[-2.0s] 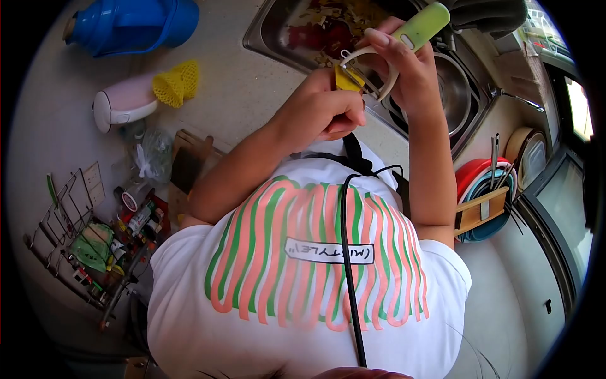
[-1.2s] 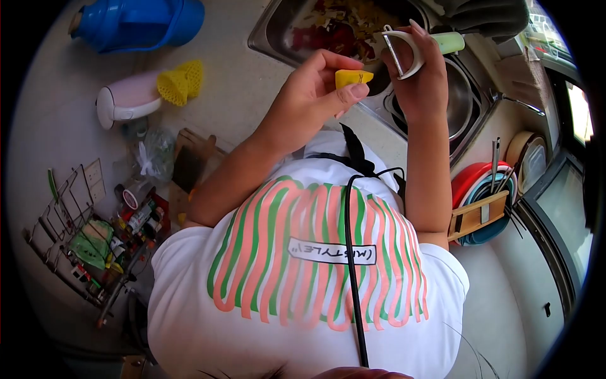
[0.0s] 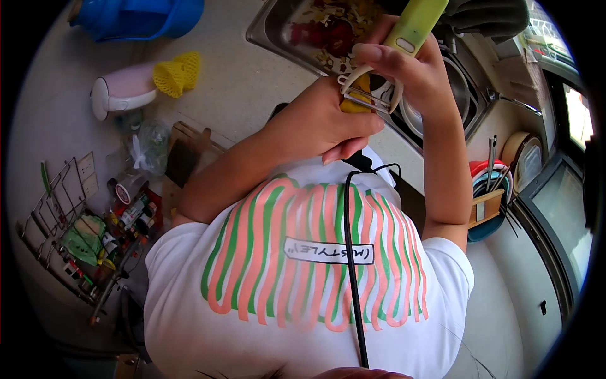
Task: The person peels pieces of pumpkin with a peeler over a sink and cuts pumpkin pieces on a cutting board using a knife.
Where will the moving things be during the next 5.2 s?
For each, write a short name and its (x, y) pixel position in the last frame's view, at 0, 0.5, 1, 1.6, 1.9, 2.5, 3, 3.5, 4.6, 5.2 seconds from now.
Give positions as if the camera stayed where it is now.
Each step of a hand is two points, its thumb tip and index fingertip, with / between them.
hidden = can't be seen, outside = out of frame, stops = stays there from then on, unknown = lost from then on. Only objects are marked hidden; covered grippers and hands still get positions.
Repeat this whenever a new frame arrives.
green-handled peeler: (396, 51) (421, 25) (400, 47) (428, 26) (437, 30) (441, 33) (438, 43) (430, 47) (422, 49) (410, 45)
small triangular pumpkin piece: (356, 97) (350, 119) (356, 94) (393, 37) (412, 48) (398, 61) (385, 76) (381, 106) (376, 97) (375, 101)
left hand: (381, 125)/(366, 130) (376, 147)/(351, 147) (379, 128)/(367, 128) (346, 68)/(341, 81) (373, 57)/(376, 28) (405, 77)/(397, 45) (389, 87)/(386, 57) (386, 112)/(396, 98) (384, 112)/(383, 103) (381, 109)/(378, 108)
right hand: (371, 51)/(367, 50) (409, 15)/(400, 12) (377, 42)/(364, 45) (423, 14)/(412, 6) (438, 18)/(425, 13) (442, 20)/(425, 17) (444, 35)/(414, 21) (422, 35)/(404, 34) (404, 44)/(385, 45) (389, 45)/(383, 52)

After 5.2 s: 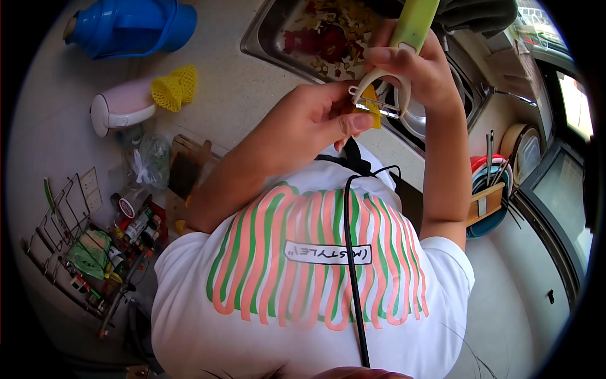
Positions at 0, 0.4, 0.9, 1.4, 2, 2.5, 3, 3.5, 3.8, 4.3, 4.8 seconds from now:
green-handled peeler: (400, 51) (396, 54) (436, 22) (357, 57) (336, 60) (268, 112) (248, 157) (234, 200) (196, 262) (205, 253) (348, 75)
small triangular pumpkin piece: (369, 107) (367, 108) (340, 113) (275, 125) (212, 198) (194, 222) stops
thick pumpkin chunk: hidden hidden hidden hidden (189, 251) (200, 239) (194, 242) (192, 268) (183, 297) (183, 288) (201, 242)
left hand: (375, 116)/(372, 114) (371, 123)/(370, 120) (342, 136)/(353, 105) (259, 137)/(271, 135) (194, 238)/(193, 234) (208, 234)/(198, 241) (199, 234)/(192, 236) (188, 260)/(187, 256) (182, 284)/(181, 282) (188, 278)/(185, 268) (225, 243)/(215, 213)
right hand: (379, 53)/(374, 59) (378, 58)/(375, 62) (426, 17)/(420, 16) (350, 43)/(348, 41) (326, 54)/(315, 54) (257, 109)/(255, 110) (237, 153)/(237, 151) (224, 198)/(219, 189) (195, 263)/(185, 256) (196, 245)/(190, 244) (323, 72)/(321, 58)

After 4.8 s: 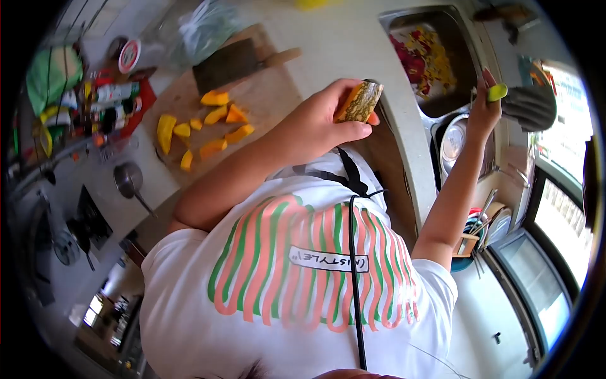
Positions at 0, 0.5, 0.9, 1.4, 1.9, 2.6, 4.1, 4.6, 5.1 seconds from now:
green-handled peeler: (493, 94) (500, 102) (498, 91) (494, 85) (500, 83) (496, 105) (498, 96) (489, 128) (499, 140)
thick pumpkin chunk: (359, 102) (476, 114) (488, 110) (484, 91) (480, 87) (490, 85) (483, 73) (441, 43) (420, 31)
left hand: (368, 128)/(370, 92) (473, 133)/(467, 127) (488, 121)/(485, 116) (485, 110)/(481, 105) (481, 104)/(473, 100) (501, 101)/(492, 83) (485, 115)/(485, 109) (411, 44)/(412, 37) (404, 40)/(412, 38)
right hand: (483, 82)/(483, 75) (493, 92)/(490, 91) (492, 83)/(487, 83) (498, 74)/(493, 75) (499, 74)/(493, 74) (503, 98)/(499, 103) (503, 89)/(499, 85) (491, 120)/(487, 114) (501, 133)/(498, 130)

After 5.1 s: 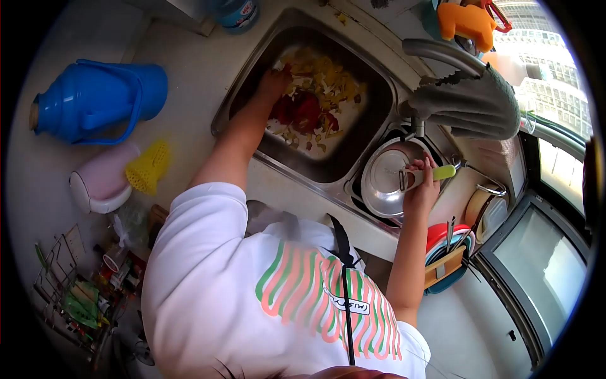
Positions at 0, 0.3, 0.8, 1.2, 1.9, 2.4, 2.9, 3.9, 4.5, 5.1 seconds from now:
green-handled peeler: (429, 175) (440, 135) (426, 197) (423, 145) (419, 143) (416, 141) (406, 178) (355, 116) (305, 137) (356, 120)
thick pumpkin chunk: (282, 68) (290, 84) (357, 156) (353, 146) (363, 135) (354, 132) (348, 168) (289, 204) (281, 152) (261, 153)
swivel faucet with grey cloth cover: (478, 85) (478, 85) (460, 149) (459, 125) stops
left hand: (277, 89)/(286, 77) (295, 91)/(291, 78) (359, 140)/(363, 138) (348, 116)/(367, 133) (376, 114)/(377, 116) (368, 115)/(366, 122) (355, 202)/(354, 165) (289, 237)/(292, 222) (288, 186)/(291, 138) (269, 190)/(263, 159)
right hand: (429, 163)/(426, 155) (435, 120)/(435, 85) (413, 187)/(421, 145) (418, 140)/(415, 141) (409, 137)/(407, 140) (410, 135)/(401, 138) (402, 172)/(401, 163) (338, 119)/(339, 105) (285, 136)/(289, 131) (343, 117)/(345, 116)

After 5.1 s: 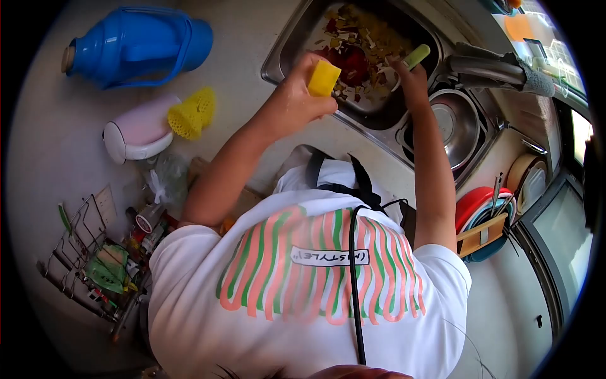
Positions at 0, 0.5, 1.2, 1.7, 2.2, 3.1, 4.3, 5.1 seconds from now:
green-handled peeler: (409, 63) (388, 72) (422, 68) (419, 65) (392, 77) (364, 124) (310, 192) (396, 82)
thick pumpkin chunk: (324, 79) (359, 96) (319, 101) (366, 123) (281, 154) (222, 227) (222, 227) hidden
narrow pumpkin wedge: hidden hidden hidden hidden (209, 281) hidden (301, 227) (385, 127)
left hand: (337, 107)/(331, 76) (368, 127)/(374, 85) (334, 134)/(330, 94) (373, 154)/(371, 117) (276, 175)/(266, 169) (215, 242)/(209, 246) (314, 227)/(310, 228) (384, 139)/(386, 140)
right hand: (397, 59)/(398, 59) (370, 67)/(370, 69) (412, 70)/(411, 70) (413, 53)/(405, 54) (379, 78)/(381, 72) (352, 113)/(350, 120) (289, 193)/(291, 184) (388, 74)/(384, 72)

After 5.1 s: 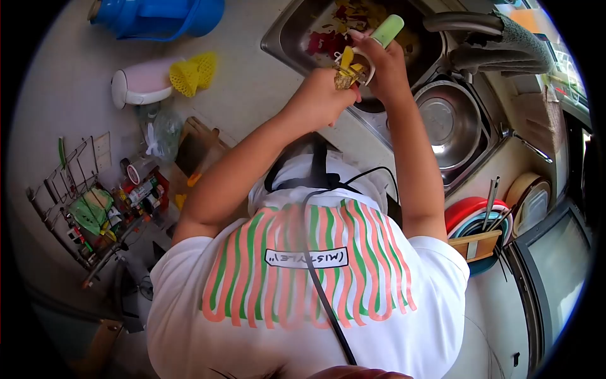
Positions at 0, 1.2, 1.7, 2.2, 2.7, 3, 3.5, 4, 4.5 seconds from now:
green-handled peeler: (372, 45) (396, 45) (374, 74) (409, 55) (361, 61) (384, 37) (379, 45) (367, 61) (398, 50)
narrow pumpkin wedge: (345, 76) (318, 68) (331, 74) (331, 81) (341, 94) (329, 103) (325, 87) (333, 89) (332, 92)
left hand: (351, 97)/(355, 100) (339, 92)/(333, 90) (351, 79)/(344, 62) (349, 106)/(345, 69) (349, 116)/(344, 82) (336, 128)/(335, 93) (343, 112)/(335, 79) (353, 112)/(346, 85) (346, 111)/(345, 80)
right hand: (363, 36)/(361, 36) (384, 43)/(384, 43) (359, 65)/(346, 55) (415, 35)/(390, 36) (351, 44)/(340, 50) (384, 25)/(374, 26) (369, 41)/(372, 37) (350, 60)/(355, 56) (383, 40)/(382, 42)

